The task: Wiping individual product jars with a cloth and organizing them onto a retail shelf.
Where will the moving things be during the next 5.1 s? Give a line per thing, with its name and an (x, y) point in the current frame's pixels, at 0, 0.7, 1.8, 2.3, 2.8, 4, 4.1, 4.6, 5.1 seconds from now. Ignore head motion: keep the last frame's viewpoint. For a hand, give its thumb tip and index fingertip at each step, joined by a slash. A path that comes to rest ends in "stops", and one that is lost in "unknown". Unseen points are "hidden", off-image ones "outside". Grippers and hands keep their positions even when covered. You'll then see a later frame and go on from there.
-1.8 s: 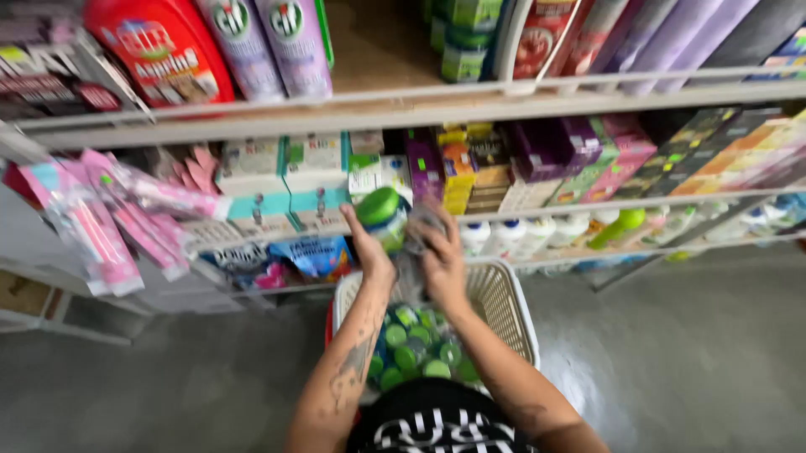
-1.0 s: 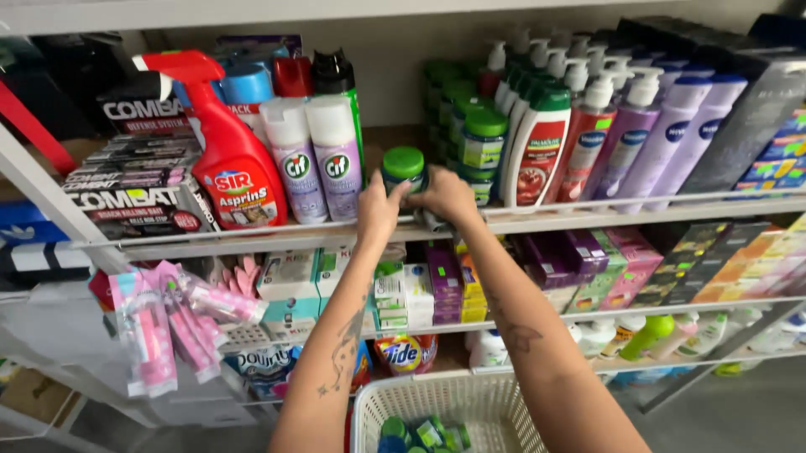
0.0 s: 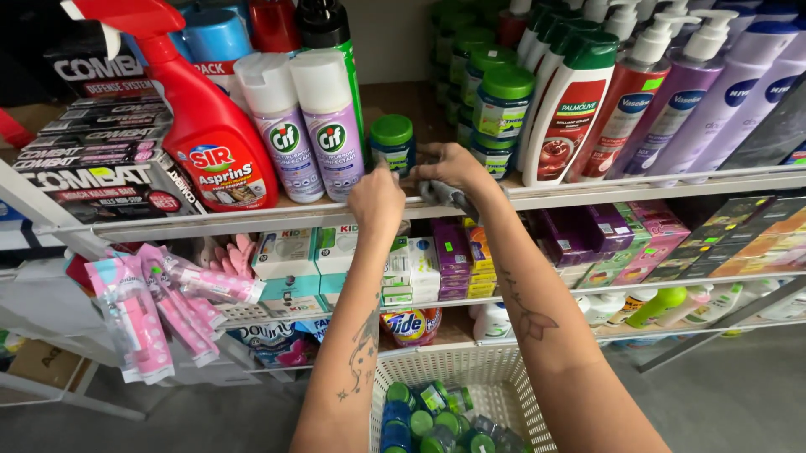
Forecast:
green-lidded blue jar: (392, 143) (392, 142) hidden hidden hidden hidden (431, 221) stops
green-lidded blue jar: hidden hidden hidden hidden hidden (453, 377) (440, 361) (431, 351) (428, 325)
gray cloth: (447, 196) (450, 196) hidden (439, 420) (412, 439) (475, 358) (464, 381) (434, 354) (429, 377)

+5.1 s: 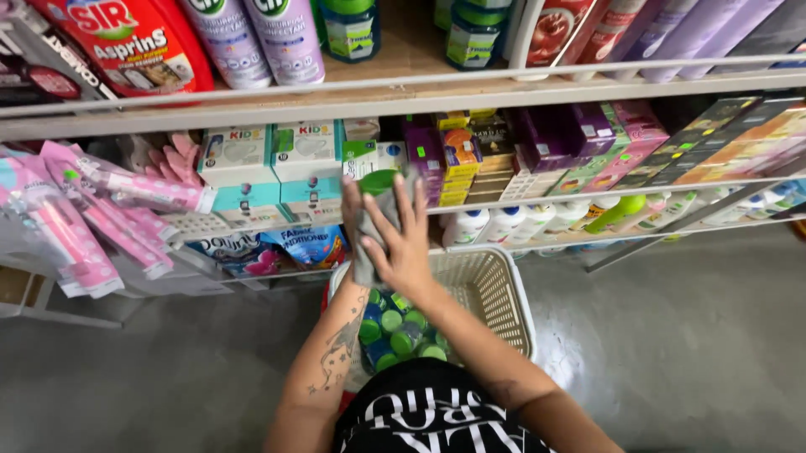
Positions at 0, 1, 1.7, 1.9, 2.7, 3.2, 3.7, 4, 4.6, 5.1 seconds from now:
green-lidded blue jar: (379, 201) (398, 223) (388, 191) (403, 197) (392, 190) (381, 184) (390, 202) (400, 203) (390, 195) (391, 210)
gray cloth: (374, 239) (437, 207) (407, 237) (429, 223) (391, 222) (376, 217) (400, 211) (429, 220) (420, 210) (404, 213)
left hand: (360, 194)/(361, 185) (371, 190)/(385, 181) (363, 171)/(374, 166) (425, 219)/(394, 172) (389, 188)/(390, 177) (392, 201)/(387, 182) (381, 194)/(386, 186) (386, 195)/(385, 182) (358, 192)/(401, 183) (352, 193)/(395, 181)
right hand: (375, 224)/(380, 189) (391, 183)/(390, 168) (429, 182)/(408, 171) (454, 179)/(437, 172) (411, 201)/(418, 171) (408, 230)/(410, 197) (384, 227)/(396, 187) (440, 190)/(413, 187) (406, 224)/(433, 182) (396, 227)/(410, 183)

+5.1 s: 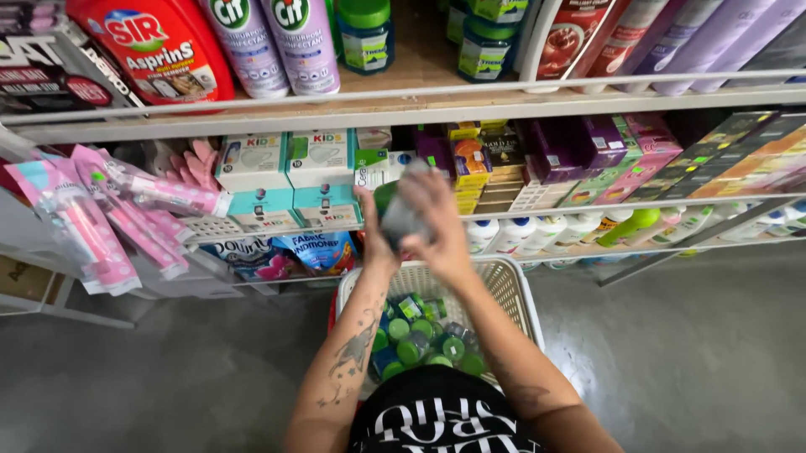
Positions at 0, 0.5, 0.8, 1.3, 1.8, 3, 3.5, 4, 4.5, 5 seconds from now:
green-lidded blue jar: (395, 211) (398, 224) (396, 201) (405, 206) (398, 218) (388, 207) (399, 207) (408, 219) (400, 205) (389, 193)
gray cloth: (407, 214) (415, 182) (419, 199) (429, 227) (413, 204) (407, 207) (425, 214) (433, 237) (424, 214) (419, 235)
left hand: (356, 195)/(399, 183) (385, 200)/(393, 189) (348, 181)/(382, 174) (352, 177)/(376, 164) (370, 189)/(388, 185) (380, 192)/(382, 180) (362, 189)/(382, 177) (382, 197)/(375, 161) (367, 184)/(363, 162) (344, 184)/(368, 167)
right hand: (399, 227)/(412, 184) (399, 202)/(399, 183) (421, 184)/(419, 176) (437, 185)/(411, 183) (408, 191)/(400, 174) (430, 200)/(421, 183) (435, 186)/(418, 181) (402, 179)/(402, 167) (427, 171)/(415, 167) (431, 184)/(419, 163)

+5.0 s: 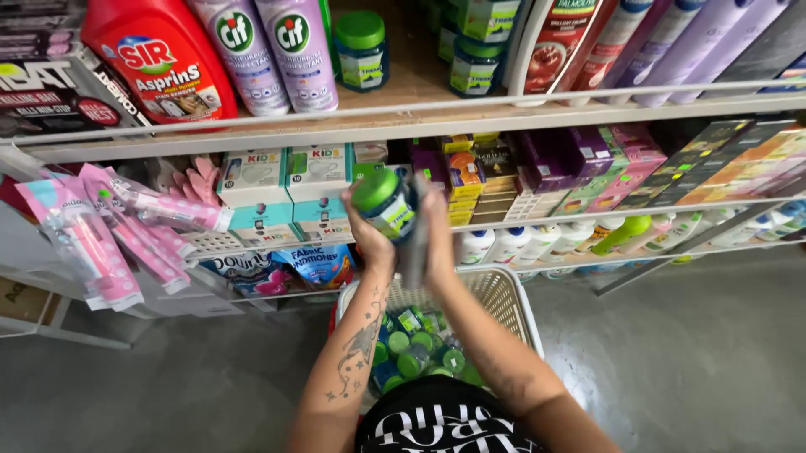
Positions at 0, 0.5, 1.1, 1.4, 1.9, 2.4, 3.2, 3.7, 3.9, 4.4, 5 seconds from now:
green-lidded blue jar: (361, 53) (361, 53) (361, 53) (361, 53) (362, 46) (370, 50) (371, 49) (370, 50) (371, 43) (362, 18) (345, 7)
green-lidded blue jar: (385, 205) (397, 183) (403, 148) (406, 13) outside outside outside outside outside outside outside
gray cloth: (414, 245) (437, 218) (440, 217) (427, 118) (409, 79) (414, 78) (415, 83) (410, 91) (406, 90) (404, 86) (390, 83)
left hand: (341, 196)/(365, 180) (421, 202)/(383, 162) (426, 174)/(384, 113) (399, 71)/(347, 24) (384, 74)/(347, 40) (375, 85)/(340, 26) (375, 84)/(348, 36) (390, 65)/(387, 55) (395, 62)/(388, 56) (383, 11)/(385, 21) outside/(349, 2)
right hand: (426, 195)/(414, 176) (438, 197)/(446, 183) (422, 194)/(434, 130) (406, 66)/(432, 11) (370, 25)/outside (384, 26)/outside (397, 36)/(404, 12) (387, 58)/(406, 37) (386, 52)/(407, 28) (386, 30)/(389, 23) (376, 26)/(373, 15)

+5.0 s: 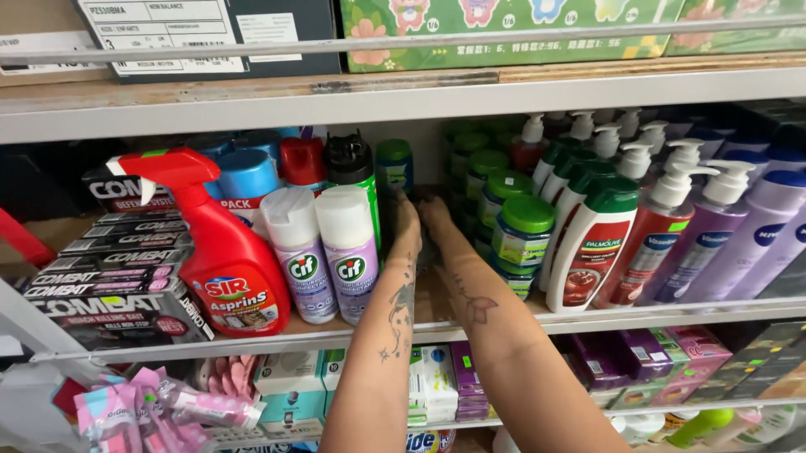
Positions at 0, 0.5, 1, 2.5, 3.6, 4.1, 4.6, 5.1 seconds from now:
green-lidded blue jar: (393, 199) (392, 192) (389, 192) (391, 171) (397, 176) (398, 186) hidden hidden
green-lidded blue jar: (394, 165) (393, 159) (389, 160) (388, 148) (394, 152) (398, 156) hidden hidden
gray cloth: (427, 249) (426, 248) hidden hidden hidden (458, 257) outside outside
left hand: (395, 189)/(395, 193) (391, 196)/(387, 205) (374, 194)/(370, 208) (352, 177)/(343, 195) (394, 151)/(384, 156) (429, 175)/(421, 170) outside outside
right hand: (417, 205)/(414, 196) (413, 207)/(413, 205) (411, 214)/(406, 212) (418, 169)/(404, 157) (426, 132)/(432, 118) (436, 184)/(436, 186) outside outside

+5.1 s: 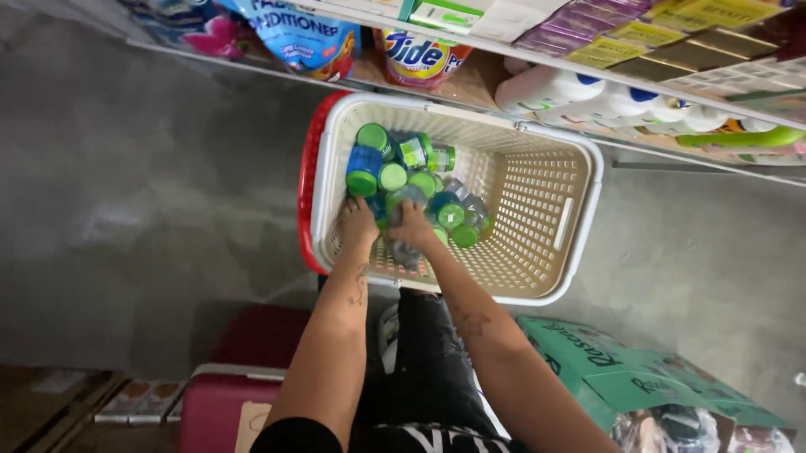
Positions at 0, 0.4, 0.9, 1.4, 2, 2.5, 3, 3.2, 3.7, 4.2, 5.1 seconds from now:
green-lidded blue jar: (371, 211) (374, 217) (429, 160) (488, 117) (524, 48) (534, 35) (537, 32) (534, 84) (520, 33) (543, 79) (557, 51)
gray cloth: (404, 229) (409, 234) (438, 216) (542, 87) (556, 89) (554, 119) (655, 96) (623, 149) (610, 169) (634, 141) (543, 133)
left hand: (366, 216)/(355, 193) (378, 230)/(350, 195) (440, 207)/(413, 113) (526, 175)/(501, 53) outside outside outside outside outside outside outside
right hand: (384, 233)/(401, 202) (410, 216)/(411, 203) (475, 150)/(453, 143) (551, 58)/outside (620, 47)/outside (658, 47)/(621, 2) (655, 107)/(711, 1) (659, 65)/outside (737, 94)/outside (755, 83)/outside (639, 79)/(607, 18)

